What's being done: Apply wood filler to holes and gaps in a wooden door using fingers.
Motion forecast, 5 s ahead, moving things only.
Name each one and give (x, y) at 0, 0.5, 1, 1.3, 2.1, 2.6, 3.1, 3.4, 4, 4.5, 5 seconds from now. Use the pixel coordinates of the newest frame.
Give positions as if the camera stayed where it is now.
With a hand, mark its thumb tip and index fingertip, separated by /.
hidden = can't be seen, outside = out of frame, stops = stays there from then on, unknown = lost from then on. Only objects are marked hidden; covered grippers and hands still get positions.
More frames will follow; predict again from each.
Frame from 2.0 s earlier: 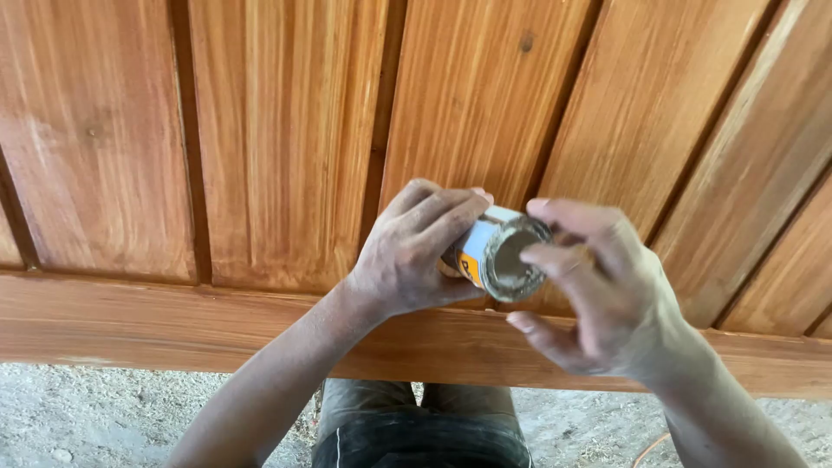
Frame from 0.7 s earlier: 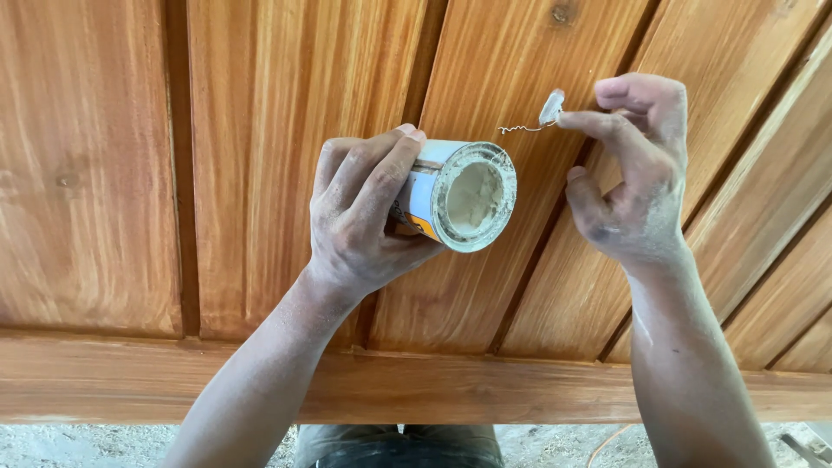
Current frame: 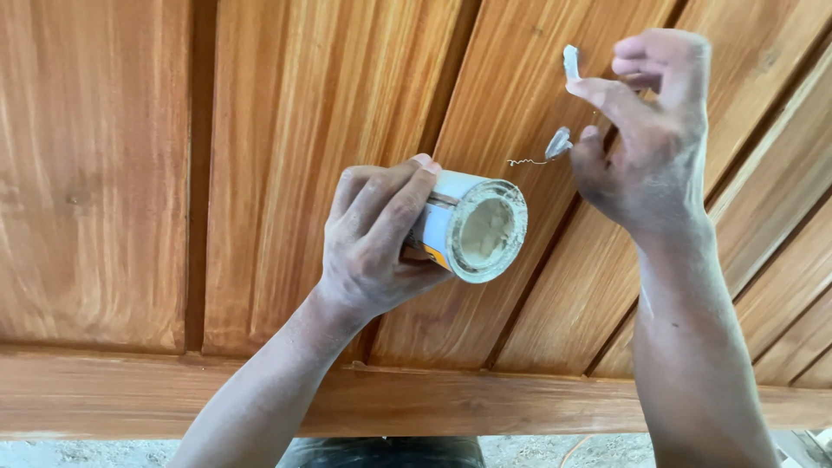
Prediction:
small white can of wood filler: (465, 225) (464, 225) (288, 204) (204, 188) outside outside outside outside outside outside outside
left hand: (474, 244)/(435, 166) (471, 248)/(429, 163) (315, 223)/(218, 123) (229, 210)/(125, 94) outside outside outside outside outside outside outside
right hand: (609, 117)/(580, 90) (607, 118)/(580, 64) outside outside outside outside outside outside outside unknown

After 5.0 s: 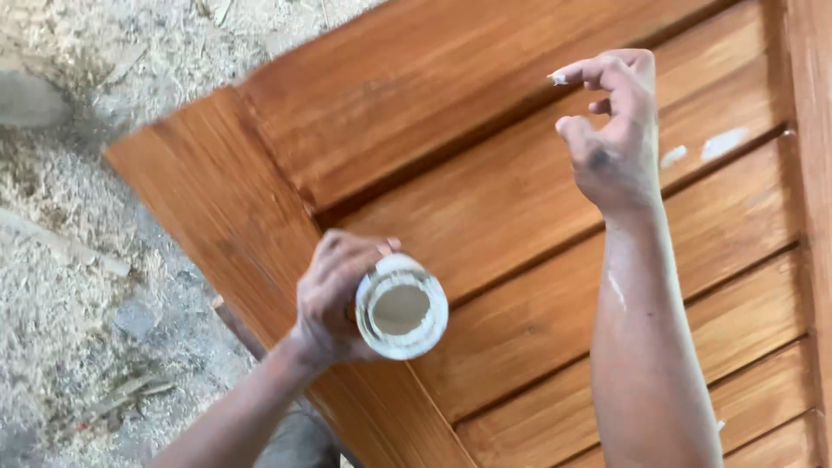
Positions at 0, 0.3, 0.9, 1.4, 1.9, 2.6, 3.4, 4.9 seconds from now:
small white can of wood filler: (399, 306) (378, 308) (238, 192) (235, 167) (241, 171) (136, 200) (326, 400) outside
left hand: (423, 319)/(390, 254) (397, 325)/(369, 248) (266, 190)/(230, 131) (262, 158)/(229, 109) (260, 160)/(231, 116) (190, 199)/(99, 144) (320, 423)/(302, 357) outside
right hand: (573, 124)/(563, 88) (572, 76)/(570, 56) (568, 68)/(552, 10) (540, 54)/outside (562, 50)/(541, 11) (343, 129)/(319, 96) (305, 449)/(329, 398) outside

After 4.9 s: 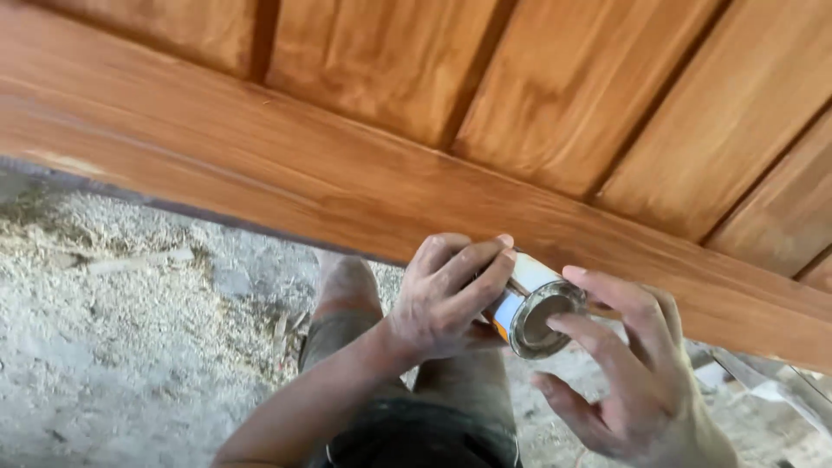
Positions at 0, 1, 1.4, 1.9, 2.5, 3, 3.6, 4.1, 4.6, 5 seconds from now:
small white can of wood filler: (530, 304) (348, 323) (353, 315) (421, 329) (453, 322) (443, 327) (436, 329) (429, 327) (387, 329) (374, 310)
left hand: (516, 323)/(514, 253) (348, 308)/(317, 289) (350, 297)/(321, 287) (409, 306)/(381, 316) (433, 293)/(413, 312) (428, 303)/(403, 314) (425, 305)/(397, 318) (427, 309)/(386, 314) (402, 313)/(337, 322) (397, 298)/(322, 311)
right hand: (536, 364)/(559, 315) (419, 170)/(364, 161) (445, 170)/(379, 163) (473, 154)/(417, 150) (478, 136)/(413, 149) (499, 105)/(441, 123) (489, 163)/(432, 173) (406, 134)/(364, 138) (408, 180)/(367, 180) (427, 197)/(379, 194)

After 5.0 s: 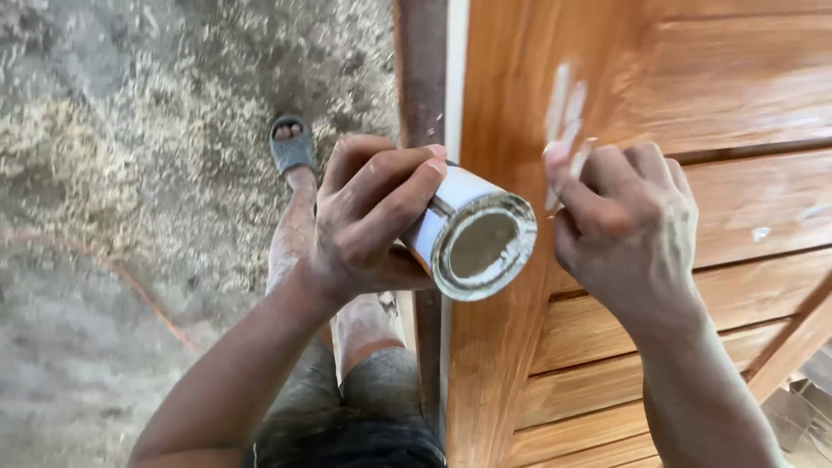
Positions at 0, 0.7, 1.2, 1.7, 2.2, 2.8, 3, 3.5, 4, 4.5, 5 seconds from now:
small white can of wood filler: (468, 230) (546, 173) (524, 135) (517, 133) (503, 233) (481, 121) (486, 55) outside outside outside (570, 397)
left hand: (473, 240)/(437, 169) (506, 209)/(540, 108) (488, 162)/(512, 64) (509, 158)/(485, 48) (488, 254)/(501, 156) (477, 146)/(473, 14) (480, 80)/outside (519, 25)/outside outside outside (566, 389)/(602, 356)
right hand: (565, 201)/(550, 155) (569, 238)/(562, 190) (643, 152)/(656, 84) (603, 96)/(606, 22) (675, 189)/(701, 130) outside outside outside outside (828, 146)/outside (622, 422)/(644, 409)

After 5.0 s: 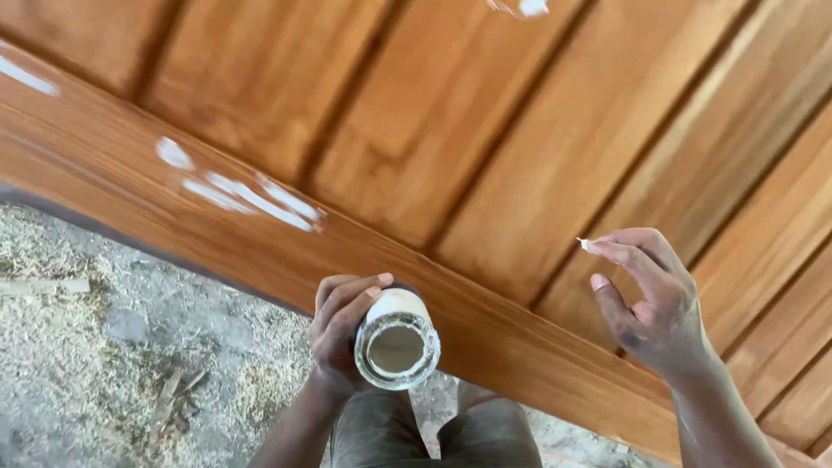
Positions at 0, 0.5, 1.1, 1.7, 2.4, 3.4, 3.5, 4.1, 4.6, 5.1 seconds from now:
small white can of wood filler: (397, 338) (481, 369) (492, 374) (489, 420) outside outside outside outside outside outside
left hand: (415, 326)/(376, 288) (515, 374)/(467, 334) (494, 375)/(476, 336) (486, 399)/(471, 382) outside/(499, 449) outside outside outside/(478, 460) outside/(484, 452) outside/(484, 456)
right hand: (597, 276)/(592, 247) (691, 365)/(697, 336) (598, 348)/(592, 325) (519, 341)/(489, 320) (544, 331)/(505, 323) (516, 312)/(475, 304) (506, 315)/(471, 309) (541, 313)/(530, 314) (528, 331)/(508, 319) (544, 316)/(502, 304)

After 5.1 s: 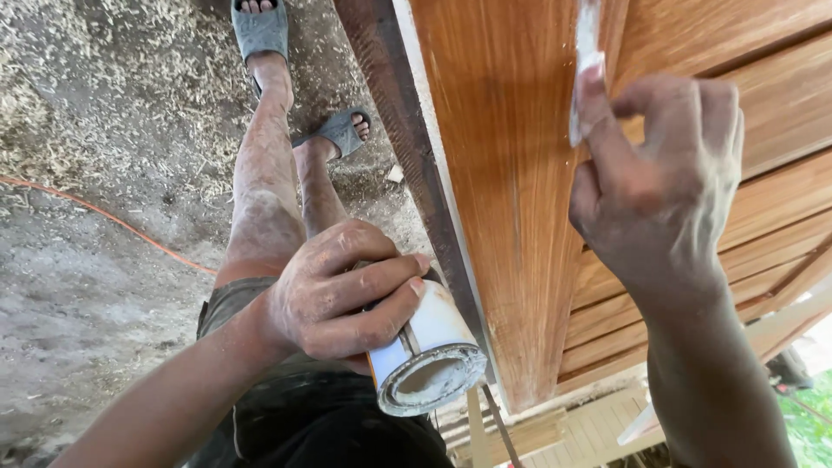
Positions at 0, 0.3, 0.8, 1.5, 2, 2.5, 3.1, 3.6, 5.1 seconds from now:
small white can of wood filler: (424, 348) (444, 300) (559, 282) (479, 243) (476, 247) (476, 256) (477, 260) (475, 255) (486, 281)
left hand: (418, 337)/(419, 287) (435, 301)/(429, 234) (524, 300)/(559, 236) (466, 281)/(467, 190) (462, 271)/(453, 192) (462, 271)/(453, 200) (457, 259)/(445, 196) (467, 265)/(449, 192) (484, 290)/(463, 218)
right hand: (616, 137)/(590, 70) (611, 219)/(596, 188) (519, 326)/(562, 269) (569, 241)/(577, 185) (550, 191)/(549, 122) (556, 182)/(553, 120) (577, 217)/(575, 205) (575, 185)/(562, 166) (570, 185)/(557, 142)

